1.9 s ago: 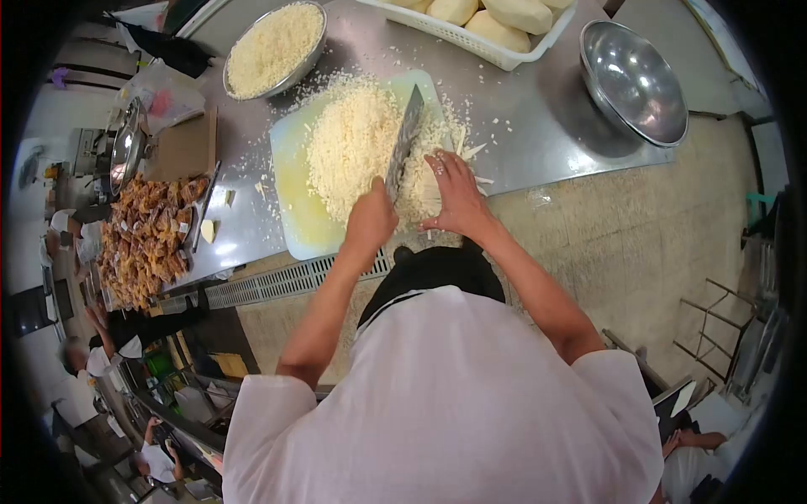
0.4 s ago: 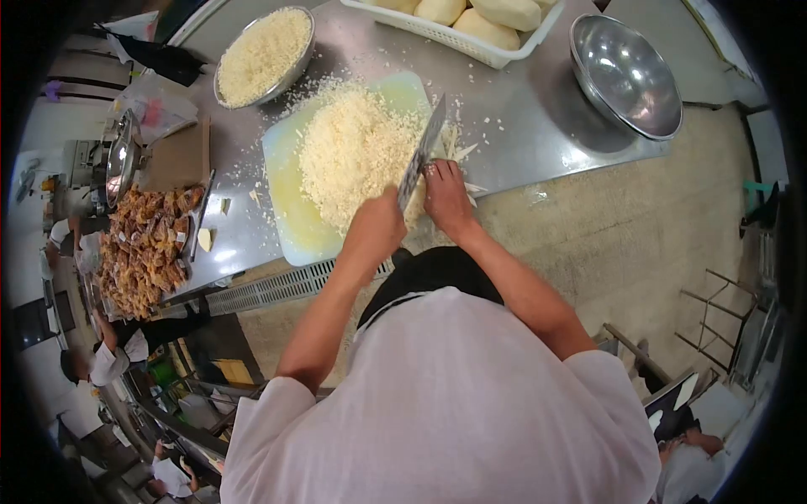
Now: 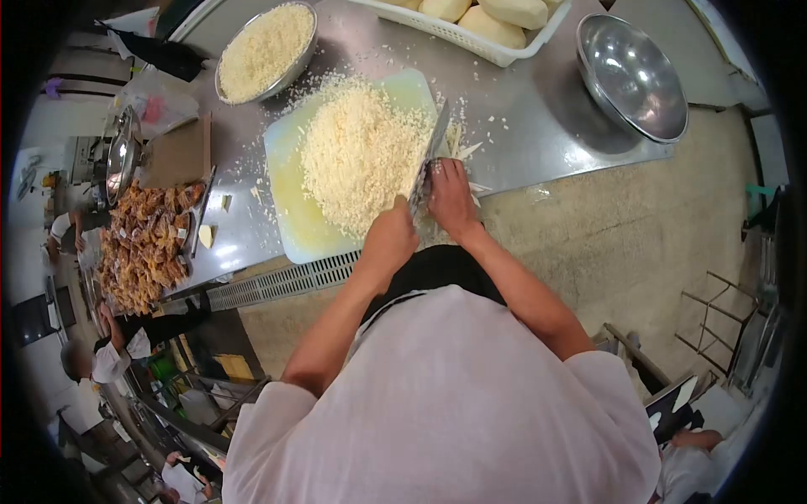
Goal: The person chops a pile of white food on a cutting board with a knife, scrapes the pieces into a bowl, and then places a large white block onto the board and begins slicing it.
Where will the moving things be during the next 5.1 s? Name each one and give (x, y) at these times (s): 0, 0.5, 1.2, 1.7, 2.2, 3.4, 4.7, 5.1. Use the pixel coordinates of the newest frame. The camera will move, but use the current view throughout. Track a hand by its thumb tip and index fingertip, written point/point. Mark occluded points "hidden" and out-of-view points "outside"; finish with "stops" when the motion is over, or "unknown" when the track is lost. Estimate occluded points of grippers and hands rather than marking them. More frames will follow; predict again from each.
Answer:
steel cleaver with wooden handle: (429, 157) (385, 163) (319, 153) (280, 153) (306, 143) (339, 154) (390, 158) (398, 153)
pile of diced white vegetable: (357, 156) (332, 160) (311, 169) (325, 166) (317, 189) (337, 166) (351, 163) (351, 163)
bunch of white vegetable strips: (440, 195) (429, 193) (422, 198) (422, 198) (422, 198) (425, 195) (412, 191) (419, 189)
left hand: (405, 221)/(400, 215) (370, 233)/(364, 226) (298, 218)/(295, 213) (264, 206)/(264, 201) (278, 186)/(279, 179) (330, 221)/(327, 214) (378, 225)/(373, 210) (394, 219)/(386, 208)
right hand: (436, 186)/(432, 168) (438, 172)/(435, 169) (416, 149)/(415, 142) (379, 87)/(379, 77) (344, 126)/(333, 120) (428, 223)/(429, 173) (416, 184)/(409, 175) (417, 182)/(410, 173)

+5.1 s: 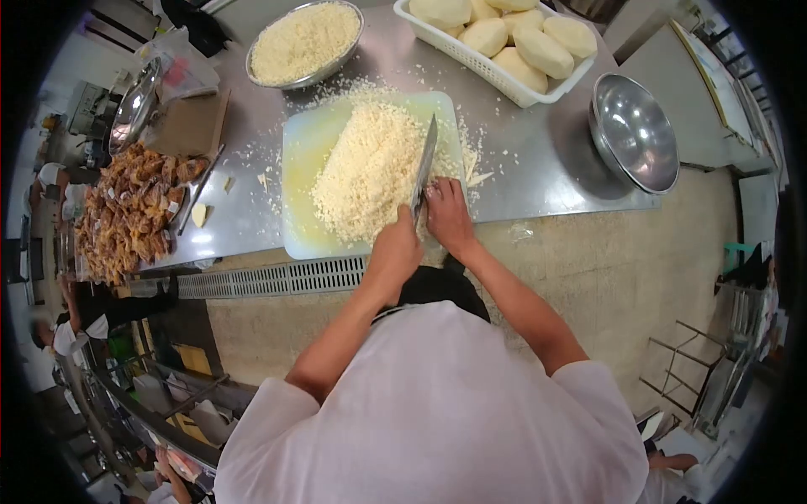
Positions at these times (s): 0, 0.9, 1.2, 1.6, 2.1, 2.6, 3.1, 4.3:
steel cleaver with wooden handle: (425, 166) (422, 162) (416, 161) (417, 162) (438, 164) (445, 170) (442, 169) (449, 172)
left hand: (410, 228)/(404, 216) (412, 219)/(406, 210) (399, 218)/(395, 205) (392, 222)/(389, 206) (405, 223)/(403, 208) (412, 226)/(411, 213) (419, 229)/(414, 218) (417, 226)/(418, 214)
right hand: (433, 198)/(429, 188) (438, 203)/(434, 187) (439, 238)/(439, 184) (437, 214)/(443, 185) (443, 203)/(440, 191) (443, 203)/(442, 191) (445, 203)/(442, 190) (451, 211)/(448, 201)

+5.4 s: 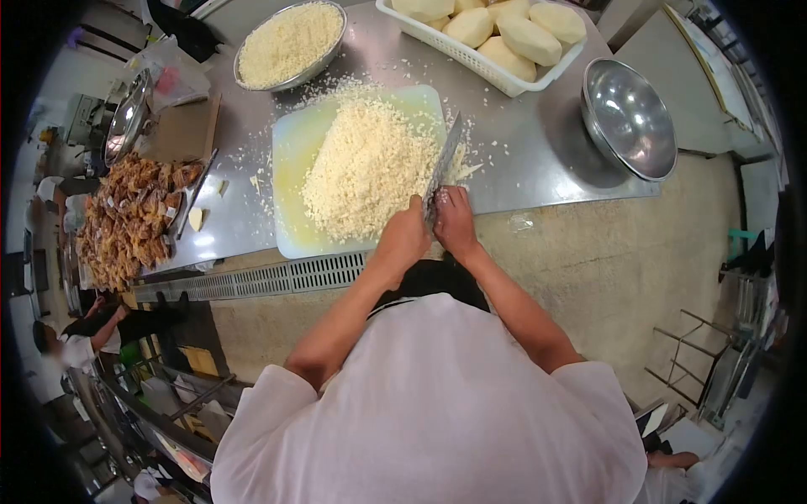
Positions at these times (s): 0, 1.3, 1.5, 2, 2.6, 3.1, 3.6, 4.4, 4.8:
left hand: (421, 221)/(416, 212) (410, 229)/(409, 213) (414, 222)/(413, 208) (401, 221)/(399, 205) (419, 225)/(417, 215) (406, 219)/(404, 209) (425, 229)/(423, 220) (417, 231)/(414, 226) (427, 225)/(425, 215)
right hand: (444, 208)/(439, 195) (442, 207)/(439, 205) (445, 208)/(442, 206) (447, 216)/(439, 207) (451, 214)/(446, 210) (446, 222)/(442, 213) (453, 219)/(447, 215) (447, 217)/(442, 214) (475, 211)/(471, 206)

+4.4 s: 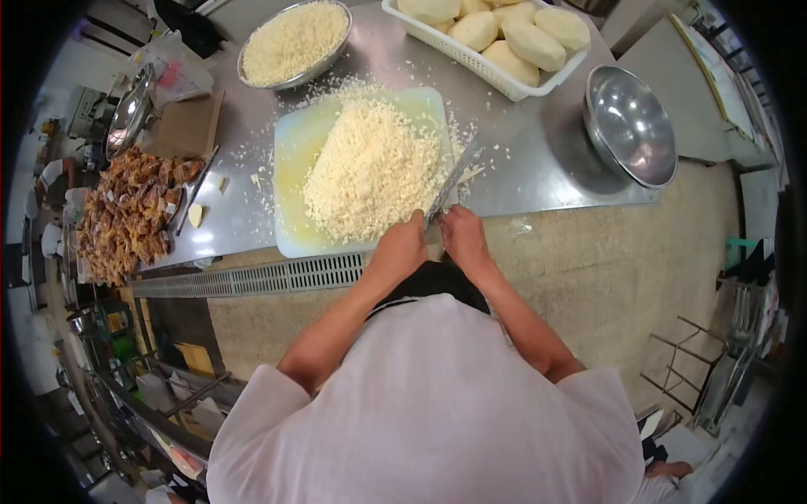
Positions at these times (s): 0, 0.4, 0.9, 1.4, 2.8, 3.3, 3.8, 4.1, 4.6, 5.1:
steel cleaver with wooden handle: (451, 178) (457, 174) (379, 163) (343, 188) (337, 127) (300, 170) (340, 138) (336, 140) (292, 130) (276, 169)
pile of diced white vegetable: (371, 170) (371, 170) (333, 162) (325, 152) (321, 173) (333, 169) (339, 159) (347, 162) (329, 174) (321, 183)
left hand: (418, 233)/(415, 228) (428, 227)/(426, 218) (356, 217)/(351, 208) (300, 211)/(288, 211) (297, 156)/(292, 155) (305, 214)/(303, 216) (338, 205)/(333, 207) (326, 207)/(319, 205) (273, 175)/(270, 172) (259, 210)/(257, 214)
right hand: (448, 220)/(443, 217) (476, 214)/(472, 210) (504, 203)/(502, 197) (490, 186)/(489, 180) (369, 122)/(362, 115) (325, 127)/(318, 129) (393, 94)/(369, 94) (426, 116)/(403, 101) (380, 147)/(386, 130) (390, 109)/(387, 106)

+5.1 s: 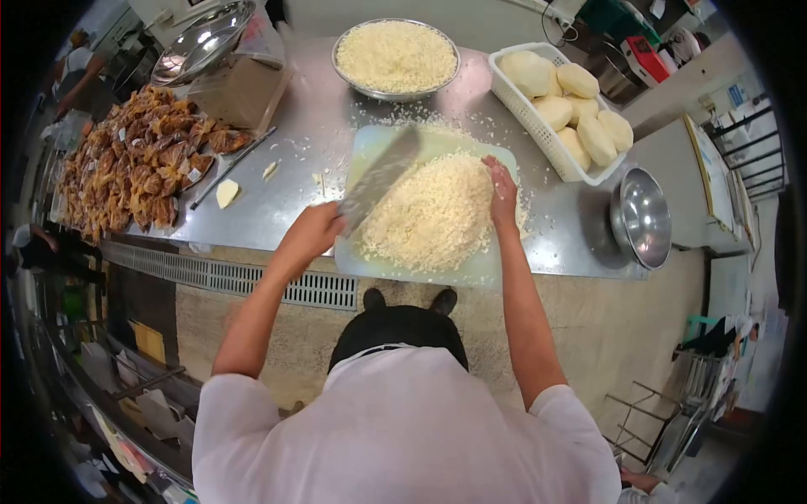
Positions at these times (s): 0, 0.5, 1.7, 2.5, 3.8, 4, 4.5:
steel cleaver with wooden handle: (378, 180) (397, 187) (446, 230) (407, 171) (341, 234) (375, 233) (402, 196)
pile of diced white vegetable: (429, 212) (439, 207) (459, 192) (448, 203) (445, 214) (435, 213) (419, 190)
left hand: (346, 216)/(338, 219) (396, 235)/(394, 237) (395, 233)/(388, 228) (365, 198)/(358, 194) (351, 276)/(350, 283) (392, 267)/(395, 272) (409, 234)/(408, 237)
right hand: (498, 164)/(488, 159) (498, 183)/(486, 168) (596, 245)/(585, 223) (519, 194)/(516, 181) (476, 166)/(452, 157) (468, 173)/(449, 164) (457, 159)/(438, 151)

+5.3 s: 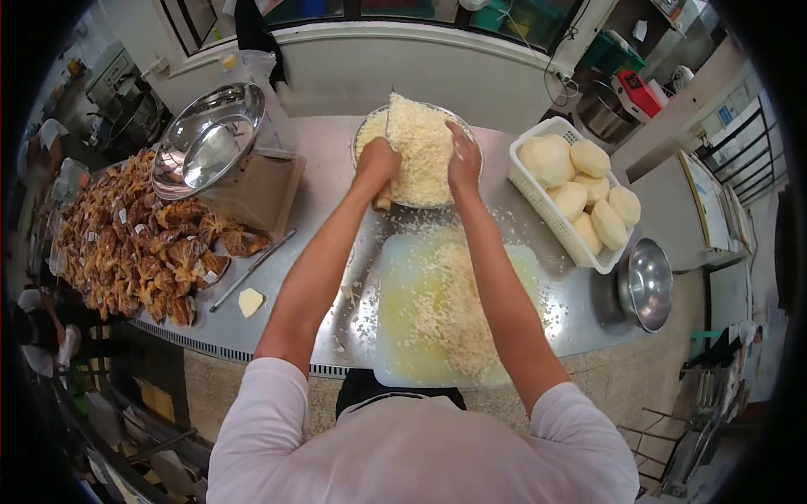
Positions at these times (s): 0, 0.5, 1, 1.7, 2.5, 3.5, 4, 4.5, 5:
steel cleaver with wooden handle: (392, 130) (451, 233) (478, 294) (397, 322) (438, 257) (422, 98) (462, 263) (417, 301) (459, 293)
pile of diced white vegetable: (462, 309) (462, 309) (459, 312) (466, 318) (446, 253) (491, 312) (485, 327) (481, 333) (488, 315)
left hand: (393, 150)/(385, 152) (405, 270)/(393, 274) (435, 303)/(429, 303) (394, 365)/(392, 367) (429, 297)/(430, 301) (403, 153)/(394, 163) (424, 290)/(421, 287) (407, 332)/(404, 333) (447, 321)/(444, 332)
right hand: (458, 127)/(448, 120) (535, 321)/(534, 302) (530, 306)/(523, 291) (530, 311)/(509, 296) (505, 235)/(483, 217) (532, 197)/(521, 190) (512, 322)/(504, 310) (518, 314)/(514, 298) (489, 271)/(484, 252)

